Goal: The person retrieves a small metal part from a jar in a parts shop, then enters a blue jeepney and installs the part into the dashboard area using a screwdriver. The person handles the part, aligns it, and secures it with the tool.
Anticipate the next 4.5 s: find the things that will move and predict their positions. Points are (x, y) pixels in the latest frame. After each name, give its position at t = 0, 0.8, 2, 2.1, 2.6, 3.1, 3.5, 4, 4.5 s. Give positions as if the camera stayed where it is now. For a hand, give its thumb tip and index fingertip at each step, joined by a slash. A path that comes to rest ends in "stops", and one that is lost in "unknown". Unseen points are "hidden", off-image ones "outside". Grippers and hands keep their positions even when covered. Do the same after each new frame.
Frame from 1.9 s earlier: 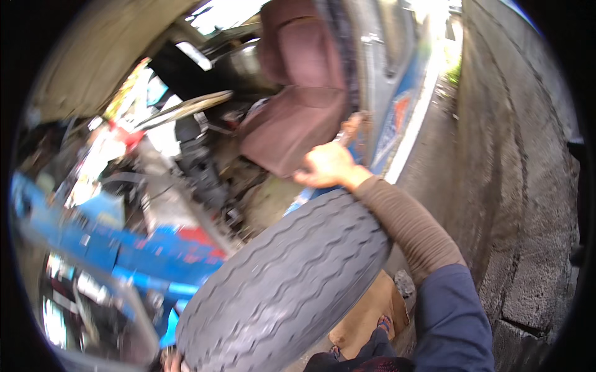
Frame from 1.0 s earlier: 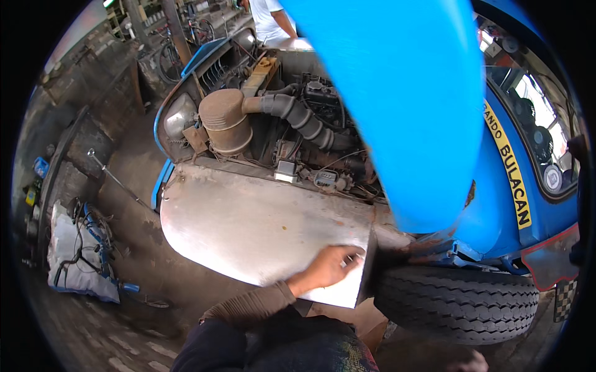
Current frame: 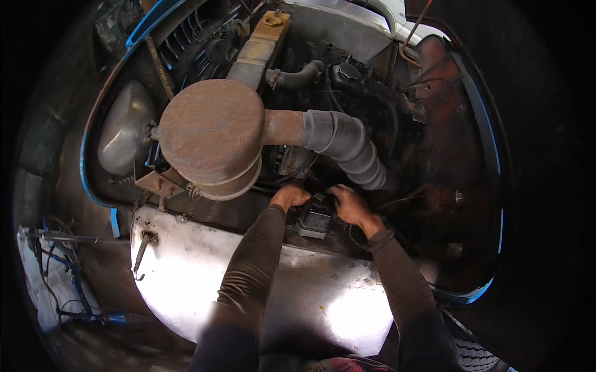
left hand: (311, 198)/(302, 196) (311, 201)/(305, 194) (295, 204)/(287, 192) (272, 242)/(265, 228) (134, 346)/(133, 340) (79, 326)/(78, 322) (58, 254)/(58, 251) (48, 176)/(50, 176) (93, 72)/(95, 73)
right hand: (335, 201)/(327, 192) (326, 198)/(319, 194) (329, 193)/(322, 174) (339, 203)/(338, 187) (195, 322)/(185, 315) (87, 318)/(85, 309) (32, 208)/(34, 206) (96, 152)/(102, 154) (136, 150)/(133, 156)

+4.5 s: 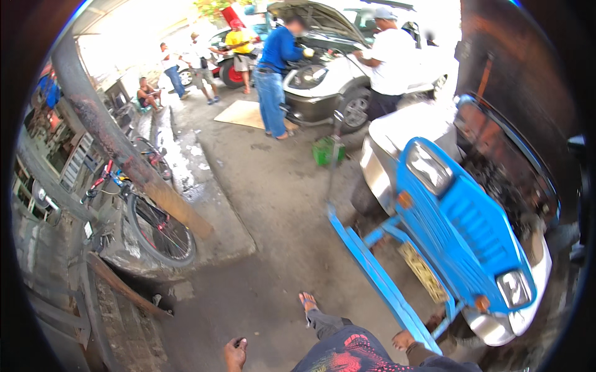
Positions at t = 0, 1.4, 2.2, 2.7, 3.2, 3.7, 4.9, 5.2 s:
left hand: (244, 340)/(241, 338) (167, 166)/(168, 171) (136, 121)/(136, 125) (108, 123)/(109, 126) (98, 139)/(99, 142) (74, 140)/(74, 143) unknown
right hand: (390, 340)/(391, 346) (210, 116)/(211, 118) (168, 109)/(168, 110) (132, 110)/(133, 111) (107, 122)/(107, 122) (83, 134)/(83, 136) (36, 193)/(38, 194) (33, 211)/(34, 211)

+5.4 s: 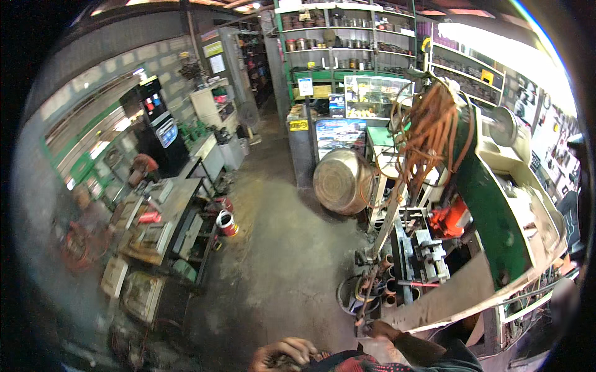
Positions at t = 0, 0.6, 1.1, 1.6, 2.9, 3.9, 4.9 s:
left hand: (297, 366)/(305, 359) (233, 187)/(233, 187) (233, 187)/(232, 192) (243, 136)/(242, 140) (300, 96)/(301, 96) (331, 86)/(333, 87) (350, 43)/(345, 37)
right hand: (365, 327)/(362, 328) (320, 268)/(322, 273) (288, 170)/(291, 173) (272, 136)/(274, 138) (329, 68)/(331, 69) (362, 46)/(364, 46) (366, 40)/(367, 39)

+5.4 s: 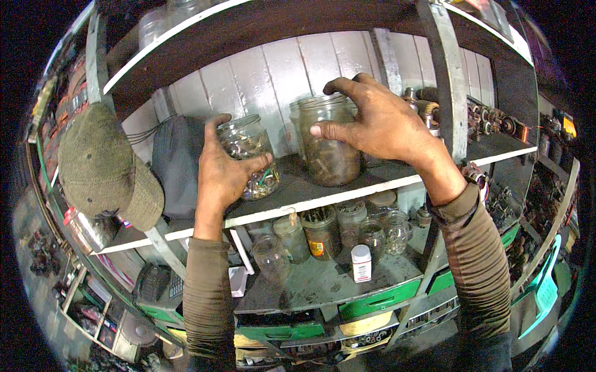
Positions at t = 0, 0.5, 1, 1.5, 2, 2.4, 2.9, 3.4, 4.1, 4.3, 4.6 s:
clear jar of small gray metal terminals: (271, 258) (271, 258) (271, 258) (275, 250) (294, 298) (306, 306) (306, 302) (308, 302) (303, 298) stops
large jar of brownish hardware: (330, 141) (336, 137) (317, 152) (307, 180) stops
clear jar of shiny multicolored connectors: (248, 158) (247, 154) (247, 180) stops
left hand: (267, 158)/(228, 119) (268, 154)/(215, 123) (262, 195)/(211, 169) (291, 261)/(260, 255) (307, 306)/(269, 281) (322, 318)/(280, 286) (322, 313)/(279, 283) (320, 309)/(284, 284) (321, 310)/(276, 280) (323, 309)/(278, 279) (314, 310)/(275, 282)
right hand: (321, 130)/(338, 88) (324, 130)/(350, 99) (290, 135)/(314, 93) (327, 303)/(330, 289) (326, 321)/(326, 308) (328, 325)/(331, 312) (325, 345)/(317, 328) (330, 344)/(316, 324) (341, 350)/(324, 326) (333, 346)/(315, 320) (304, 325)/(298, 302)

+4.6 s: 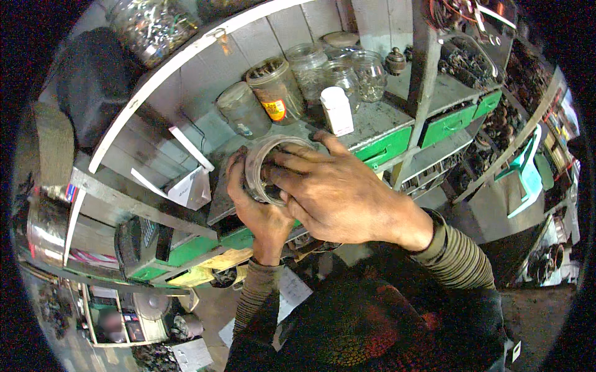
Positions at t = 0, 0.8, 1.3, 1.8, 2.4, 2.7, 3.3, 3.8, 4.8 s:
clear jar of small gray metal terminals: (275, 168) (284, 187) (278, 174) (280, 186) (282, 193) (278, 192) (260, 180) (249, 174) (244, 187)
small flat silver terminal: hidden hidden (296, 196) (337, 197) (341, 199) (343, 194) hidden hidden hidden
left hand: (296, 181)/(235, 161) (302, 196)/(259, 177) (306, 192)/(243, 169) (307, 199)/(240, 176) (308, 204)/(241, 180) (306, 202)/(234, 179) (288, 184)/(209, 170) (273, 170)/(186, 161) (266, 190)/(186, 183)
right hand: (289, 203)/(270, 172) (313, 211)/(296, 195) (338, 229)/(301, 206) (344, 206)/(349, 191) (349, 201)/(357, 192) (350, 198)/(358, 189) (301, 231)/(279, 205) (294, 226)/(281, 204) (303, 236)/(259, 206)

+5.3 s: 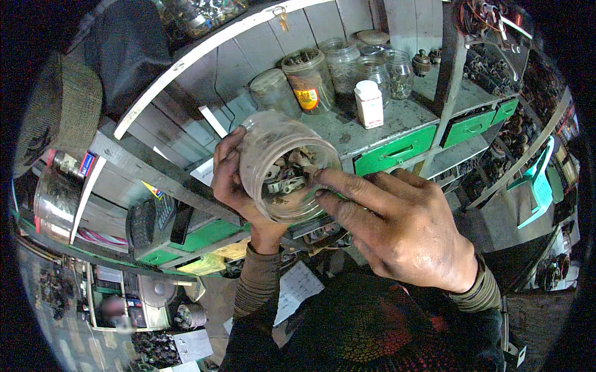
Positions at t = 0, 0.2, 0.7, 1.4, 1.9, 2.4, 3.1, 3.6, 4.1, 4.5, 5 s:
clear jar of small gray metal terminals: (287, 167) (273, 165) (286, 164) (293, 169) (293, 163) (293, 157) (301, 166) (293, 172) (288, 177) (289, 180) (292, 183)
small brass ring terminal: hidden hidden hidden hidden hidden hidden (345, 170) (340, 180) (395, 182) (403, 192) hidden
left hand: (315, 175)/(231, 157) (306, 173)/(221, 156) (309, 170)/(237, 157) (313, 174)/(265, 164) (310, 170)/(269, 155) (309, 167)/(269, 143) (319, 174)/(263, 153) (317, 182)/(251, 162) (312, 180)/(244, 167) (311, 184)/(250, 172) (315, 189)/(257, 177)
right hand: (360, 235)/(327, 198) (346, 243)/(315, 208) (334, 240)/(300, 195) (323, 215)/(301, 180) (321, 208)/(309, 181) (324, 207)/(305, 170) (355, 175)/(353, 156) (351, 188)/(352, 173) (407, 179)/(401, 175) (415, 188)/(408, 184) (355, 223)/(361, 210)

